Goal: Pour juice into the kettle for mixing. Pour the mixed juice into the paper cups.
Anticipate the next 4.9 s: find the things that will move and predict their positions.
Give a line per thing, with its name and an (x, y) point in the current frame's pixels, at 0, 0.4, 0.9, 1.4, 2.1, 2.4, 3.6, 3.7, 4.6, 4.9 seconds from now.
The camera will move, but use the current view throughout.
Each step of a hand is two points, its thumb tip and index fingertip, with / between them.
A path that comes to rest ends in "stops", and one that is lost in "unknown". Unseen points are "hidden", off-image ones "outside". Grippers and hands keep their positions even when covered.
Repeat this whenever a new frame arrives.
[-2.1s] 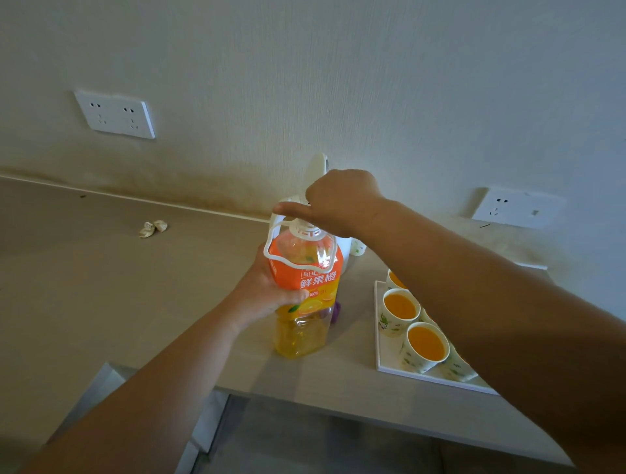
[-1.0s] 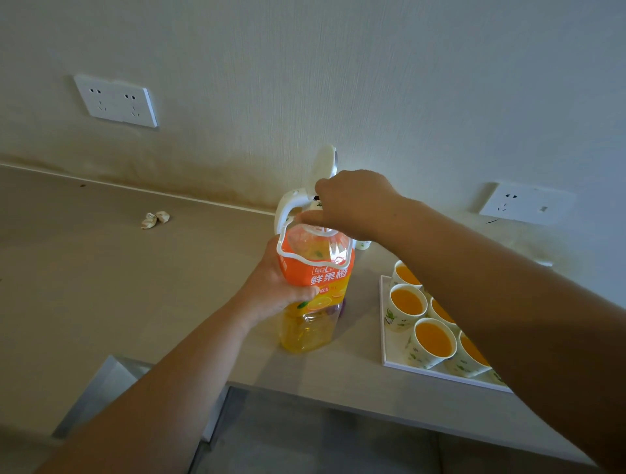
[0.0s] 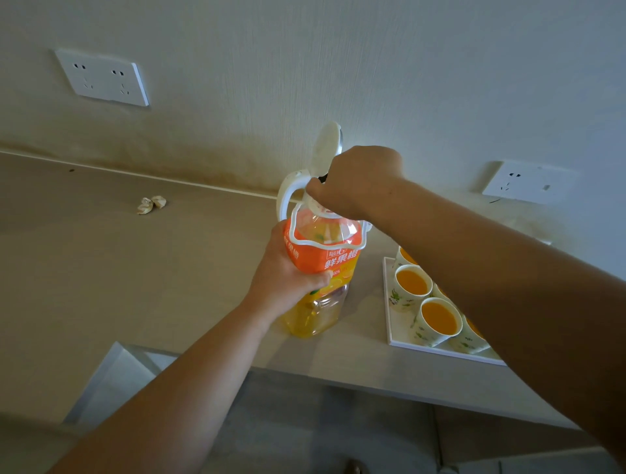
large orange juice bottle: (321, 268) (320, 276) (316, 273) (241, 252) (265, 157) (277, 159) stops
white bottle cap: (332, 194) (332, 199) (326, 197) (230, 169) (254, 90) (277, 98) (282, 95) stops
white electric kettle: (318, 186) (318, 186) (318, 186) (318, 186) (318, 186) (318, 186) (311, 144) (313, 147) (306, 157) (308, 162)
left hand: (332, 279)/(308, 224) (328, 286)/(315, 229) (331, 286)/(304, 228) (276, 243)/(228, 190) (285, 145)/(248, 119) (288, 160)/(267, 132) (297, 185)/(294, 177) (297, 185)/(295, 177) (286, 214)/(292, 205) (295, 206)/(295, 191)
right hand: (307, 171)/(338, 187) (314, 203)/(317, 183) (307, 187)/(335, 210) (268, 242)/(260, 212) (287, 117)/(282, 118) (296, 121)/(294, 122) (339, 172)/(348, 155) (338, 178)/(349, 160) (290, 199)/(293, 209) (316, 203)/(325, 210)

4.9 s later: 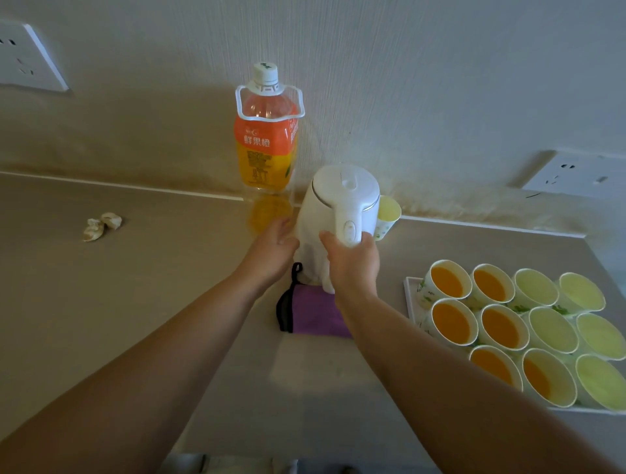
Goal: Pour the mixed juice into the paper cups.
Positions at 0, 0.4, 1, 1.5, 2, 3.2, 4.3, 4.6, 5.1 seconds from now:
white electric kettle: (335, 227) (342, 222) (421, 204) outside outside outside outside outside outside
left hand: (297, 234)/(294, 210) (325, 210)/(324, 185) (398, 190)/(360, 135) (576, 225)/(535, 140) outside outside outside outside outside
right hand: (326, 232)/(338, 240) (348, 237)/(356, 238) (443, 182)/(454, 201) outside outside outside outside outside outside

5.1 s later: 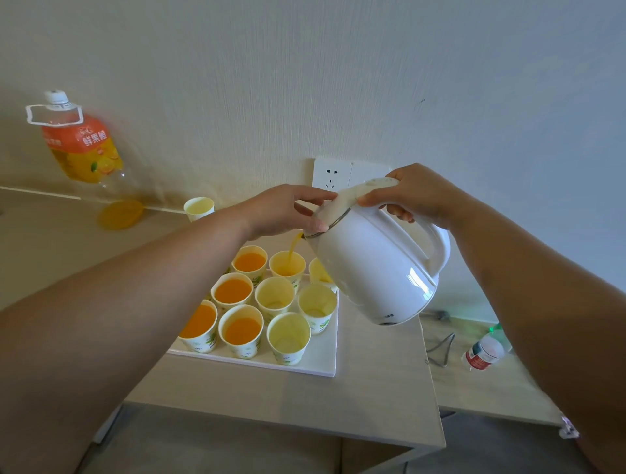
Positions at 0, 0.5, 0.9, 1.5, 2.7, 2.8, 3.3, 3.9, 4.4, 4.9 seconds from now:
left hand: (330, 226)/(336, 195) (334, 224)/(341, 193) (335, 222)/(342, 192) (334, 220)/(341, 189) (332, 223)/(343, 194) (331, 222)/(342, 193) (330, 219)/(340, 189) (322, 217)/(332, 188) (324, 212)/(332, 184) (323, 211)/(331, 180)
right hand: (358, 203)/(382, 202) (360, 201)/(388, 200) (363, 198)/(391, 198) (362, 197)/(390, 197) (360, 198)/(388, 198) (359, 197)/(387, 198) (360, 193)/(388, 192) (350, 191)/(378, 191) (356, 189)/(380, 194) (363, 188)/(377, 194)

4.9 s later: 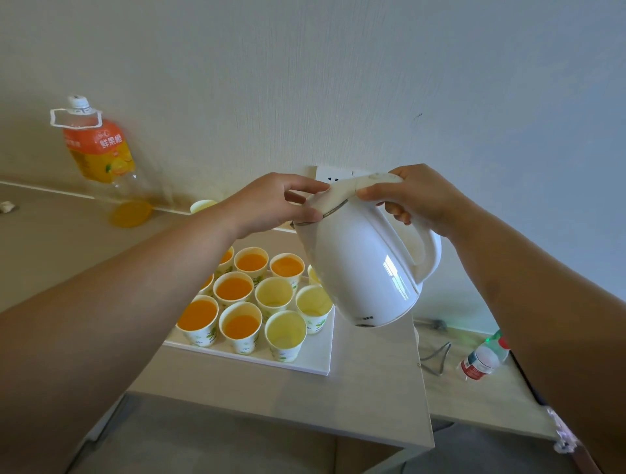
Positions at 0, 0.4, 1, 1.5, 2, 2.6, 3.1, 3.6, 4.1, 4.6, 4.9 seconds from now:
white electric kettle: (361, 254) (364, 279) (348, 299) (348, 302) (350, 300) (360, 297) (364, 300) (365, 296) (366, 290) (366, 284) (364, 284)
left hand: (322, 213)/(330, 185) (317, 240)/(327, 207) (298, 259)/(310, 225) (296, 263)/(310, 231) (295, 260)/(310, 228) (298, 257)/(316, 225) (302, 250)/(319, 225) (306, 253)/(321, 222) (307, 248)/(321, 218) (305, 243)/(318, 214) (304, 241)/(317, 213)
right hand: (359, 193)/(372, 199) (352, 217)/(377, 220) (330, 236)/(363, 239) (326, 240)/(357, 242) (326, 234)/(357, 236) (330, 229)/(364, 229) (332, 234)/(366, 234) (333, 228)/(366, 229) (334, 223)/(367, 225) (331, 218)/(363, 220) (329, 217)/(361, 218)

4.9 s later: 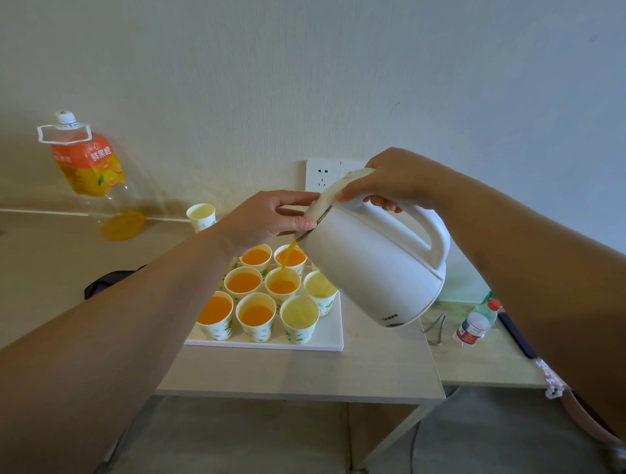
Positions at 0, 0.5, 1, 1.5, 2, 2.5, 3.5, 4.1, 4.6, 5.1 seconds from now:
white electric kettle: (373, 254) (373, 254) (372, 254) (370, 255) (368, 252) (365, 255) (348, 264) (379, 295) (392, 313) (398, 314)
left hand: (314, 224)/(321, 198) (314, 222)/(321, 196) (313, 222)/(320, 197) (310, 225)/(317, 198) (309, 221)/(317, 196) (307, 225)/(316, 199) (308, 221)/(314, 195) (321, 268)/(325, 236) (328, 284)/(338, 254) (333, 287)/(337, 257)
right hand: (336, 198)/(364, 195) (336, 195)/(366, 195) (335, 194)/(365, 195) (331, 197)/(359, 197) (329, 194)/(359, 195) (326, 197)/(359, 199) (331, 196)/(360, 205) (343, 236)/(380, 235) (349, 255)/(381, 253) (353, 258)/(384, 255)

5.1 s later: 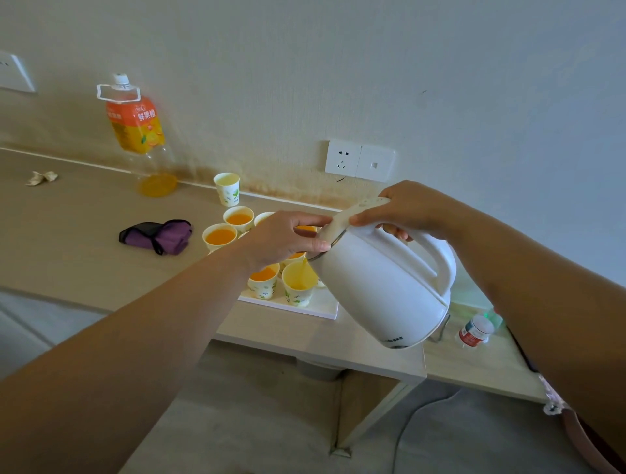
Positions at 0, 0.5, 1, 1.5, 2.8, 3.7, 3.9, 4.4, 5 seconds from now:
white electric kettle: (382, 279) (388, 275) (391, 271) (393, 266) stops
left hand: (327, 247)/(336, 222) (329, 243)/(342, 218) (331, 238)/(339, 215) (331, 233)/(340, 209) (329, 233)/(339, 207) (328, 232)/(336, 206) stops
right hand: (348, 221)/(378, 223) (349, 217)/(377, 218) (352, 212)/(379, 213) (352, 205)/(382, 206) (349, 205)/(380, 205) (346, 203)/(376, 205) (344, 201)/(374, 204) (344, 204)/(376, 207) (344, 198)/(375, 205)

